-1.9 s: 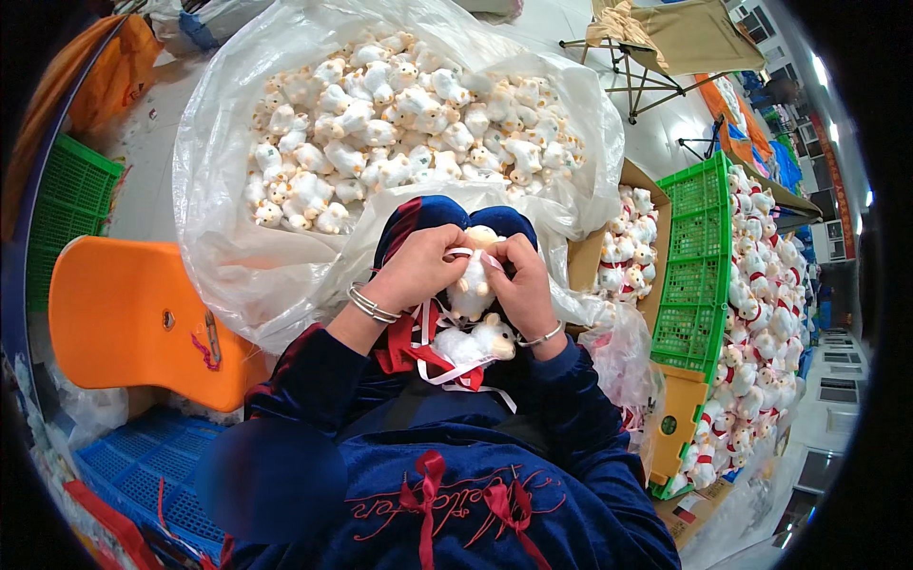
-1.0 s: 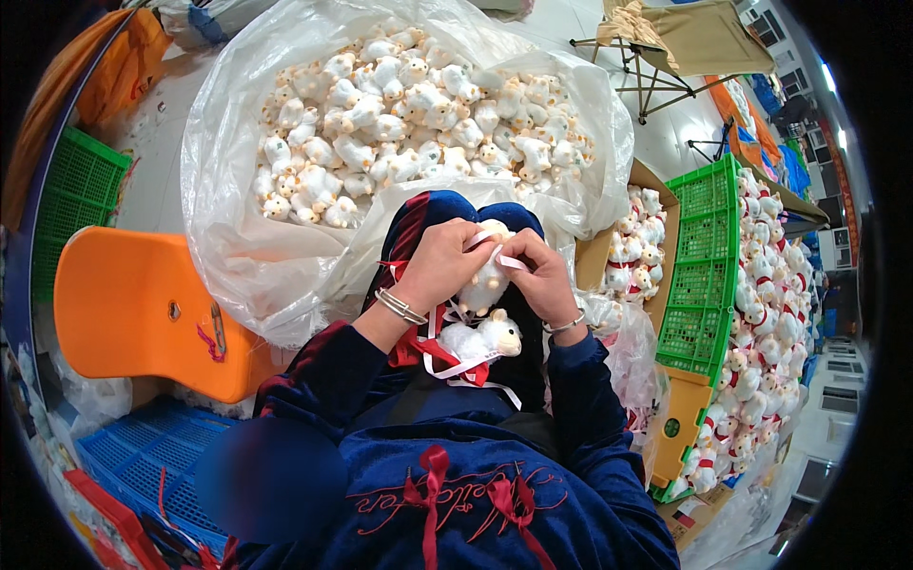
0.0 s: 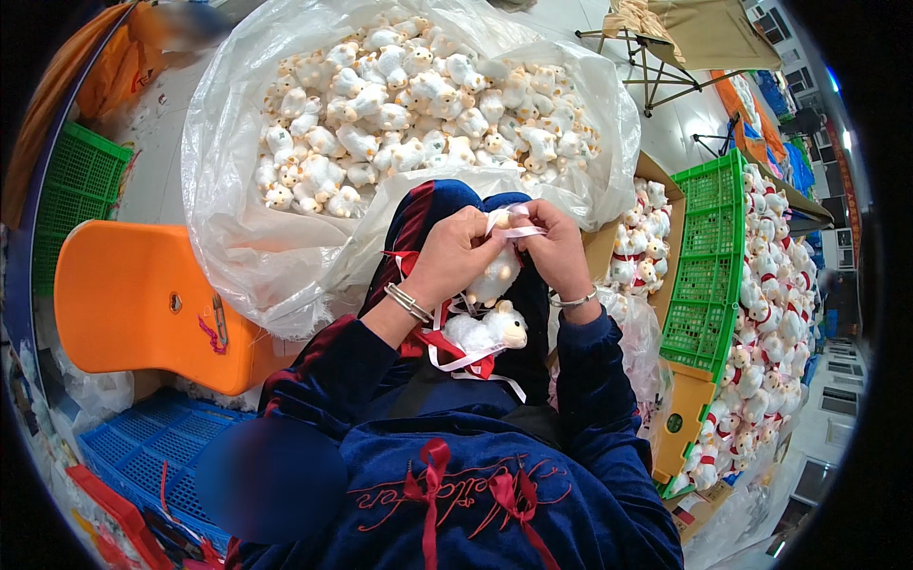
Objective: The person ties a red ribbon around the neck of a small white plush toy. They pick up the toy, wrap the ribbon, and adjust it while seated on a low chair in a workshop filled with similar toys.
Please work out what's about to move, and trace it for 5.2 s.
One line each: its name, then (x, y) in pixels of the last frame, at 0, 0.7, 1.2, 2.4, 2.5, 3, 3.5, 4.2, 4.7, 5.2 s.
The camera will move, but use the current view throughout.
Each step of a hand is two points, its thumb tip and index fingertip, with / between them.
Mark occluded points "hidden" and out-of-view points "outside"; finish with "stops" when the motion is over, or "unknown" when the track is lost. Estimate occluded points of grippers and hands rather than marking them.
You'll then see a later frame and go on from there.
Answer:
small white plush toy: (495, 259) (493, 259) (495, 259) (482, 265) (480, 265) (481, 261) (477, 261) (472, 265) (480, 260) (480, 257)
pale ribbon with red fabric piece: (508, 228) (507, 242) (507, 239) (471, 244) (471, 242) (474, 239) (468, 231) (458, 229) (477, 235) (483, 235)
left hand: (500, 240)/(500, 235) (493, 247)/(498, 238) (494, 246)/(498, 237) (483, 232)/(478, 232) (479, 236)/(474, 236) (476, 233)/(472, 229) (472, 227)/(471, 225) (474, 229)/(471, 231) stops
right hand: (511, 222)/(511, 224) (540, 239)/(529, 247) (530, 227)/(519, 244) (488, 238)/(500, 238) (486, 237)/(493, 236) (482, 244)/(484, 250) (478, 241)/(485, 235) (478, 234)/(486, 233) (497, 239)/(504, 235) (503, 234)/(502, 238)

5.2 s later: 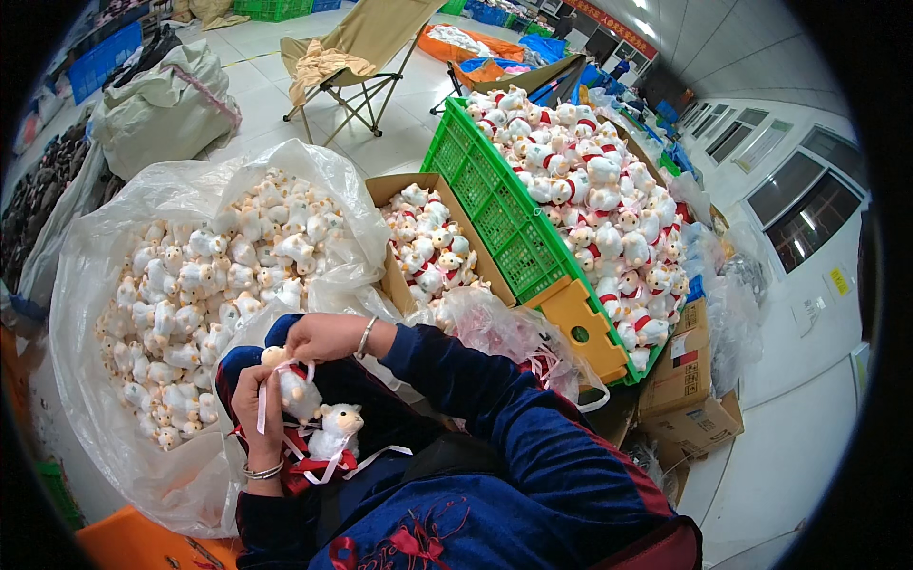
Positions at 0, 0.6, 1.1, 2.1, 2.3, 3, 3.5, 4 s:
small white plush toy: (292, 385) (291, 383) (298, 394) (299, 384) (300, 383) (305, 381) stops
pale ribbon with red fabric piece: (281, 369) (273, 372) (265, 373) (291, 367) (290, 366) (295, 359) (298, 358) (312, 357)
left hand: (274, 375)/(273, 377) (273, 381)/(272, 381) (271, 377)/(275, 373) (290, 371)/(291, 378) (293, 371)/(292, 377) (295, 364)/(295, 357) (299, 361)/(300, 358) (302, 359)/(303, 358)
right hand: (293, 356)/(298, 357) (269, 347)/(284, 362) (279, 376)/(279, 367) (296, 366)/(300, 362) (296, 364)/(302, 363) (296, 353)/(303, 359) (298, 351)/(307, 357) (317, 350)/(331, 359)

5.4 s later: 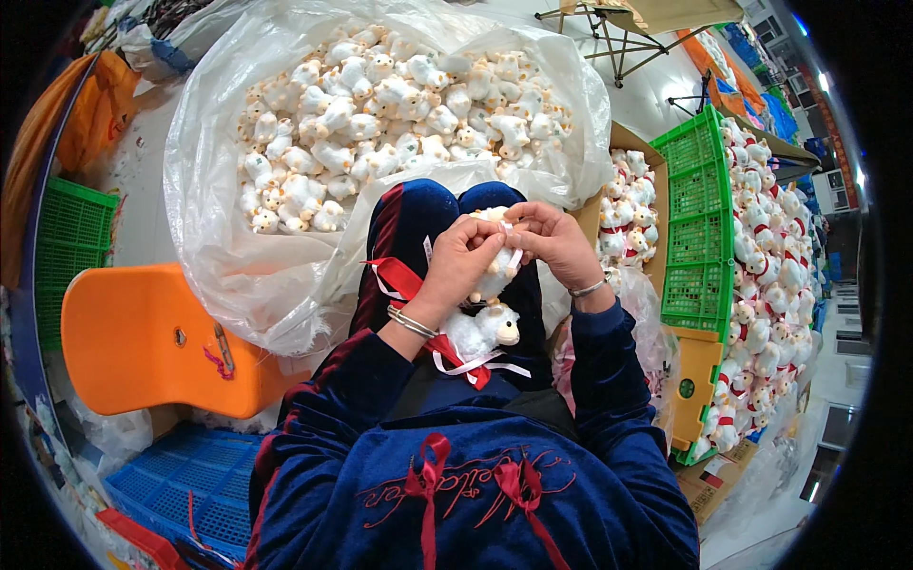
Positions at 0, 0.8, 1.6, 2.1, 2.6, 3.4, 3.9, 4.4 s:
right hand: (511, 233)/(505, 226) (519, 233)/(524, 233) (507, 223)/(513, 221) (514, 244)/(516, 239) (512, 239)/(513, 232) (513, 240)/(516, 235) (512, 246)/(516, 239) (513, 252)/(515, 242)

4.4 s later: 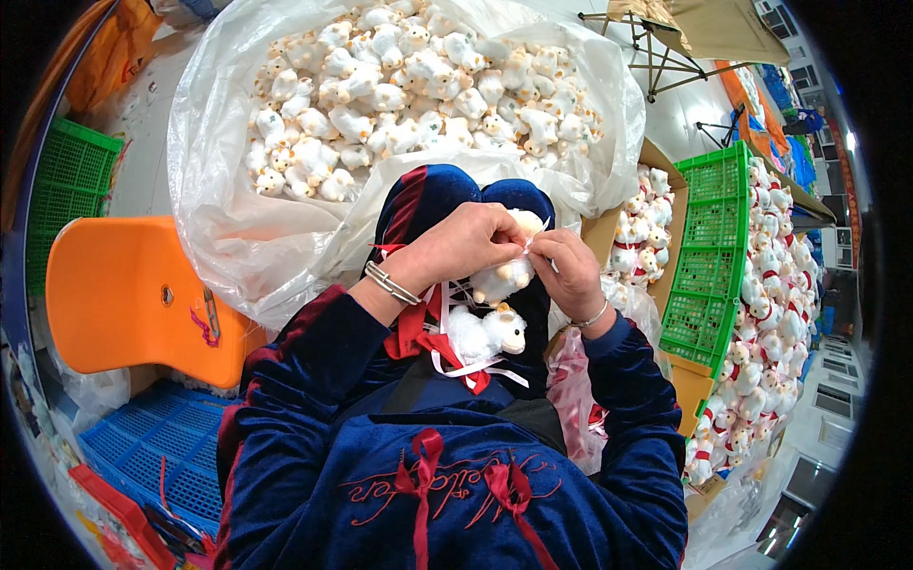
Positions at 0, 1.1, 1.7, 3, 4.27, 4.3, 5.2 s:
pale ribbon with red fabric piece: (528, 247) (531, 250) (526, 256) (506, 236) (503, 231) (503, 231) (520, 235)
left hand: (517, 252)/(517, 244) (522, 251)/(517, 246) (521, 253)/(518, 244) (498, 242)/(498, 241) (502, 233)/(501, 231) (502, 234)/(501, 231) (509, 235)/(510, 239)
right hand: (531, 256)/(535, 247) (532, 256)/(539, 249) (533, 257)/(539, 253) (516, 240)/(520, 241) (524, 224)/(524, 219) (536, 218)/(532, 215) (540, 241)/(543, 249)

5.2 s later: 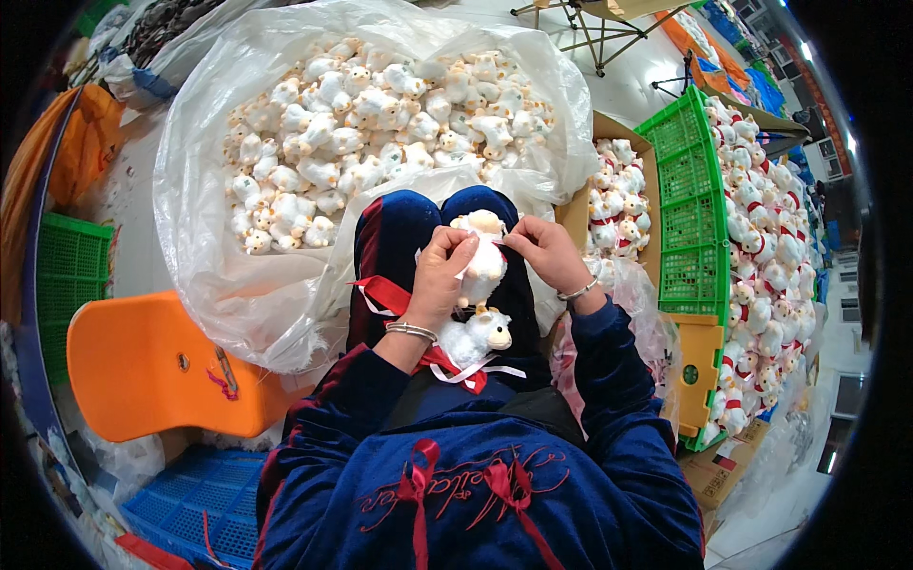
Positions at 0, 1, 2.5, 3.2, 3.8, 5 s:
pale ribbon with red fabric piece: (486, 238) (489, 237) hidden (492, 243) (496, 240) (500, 256)
left hand: (475, 240)/(478, 244) (485, 243)/(487, 243) (500, 233)/(495, 238) (494, 244)/(494, 246) (495, 248)/(493, 247) (496, 253)/(493, 249)

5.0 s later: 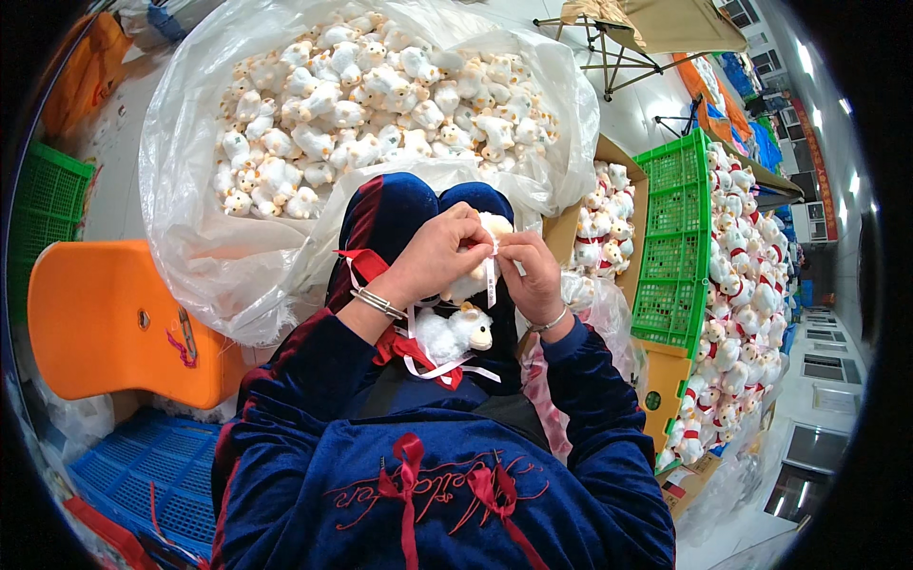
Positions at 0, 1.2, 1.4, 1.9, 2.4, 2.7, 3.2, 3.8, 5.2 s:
small white plush toy: (475, 261) (473, 260) (473, 259) (475, 256) (441, 258) stops
pale ribbon with red fabric piece: (492, 256) (478, 253) (475, 255) (478, 258) (444, 262) (442, 264) (450, 259) (450, 253) (446, 248)
left hand: (489, 252)/(486, 248) (465, 266)/(470, 245) (463, 267)/(465, 248) (474, 253)/(457, 259) (430, 254)/(422, 255) (436, 260)/(431, 260) (440, 263)/(437, 258) (446, 256)/(440, 259) (437, 250)/(427, 242)
right hand: (497, 256)/(504, 252) (503, 246)/(496, 257) (497, 267)/(500, 265) (483, 288)/(485, 290) (444, 295)/(454, 296) (439, 301)/(450, 300) (462, 262)/(462, 281) (451, 251)/(457, 270) (460, 264)/(462, 263)

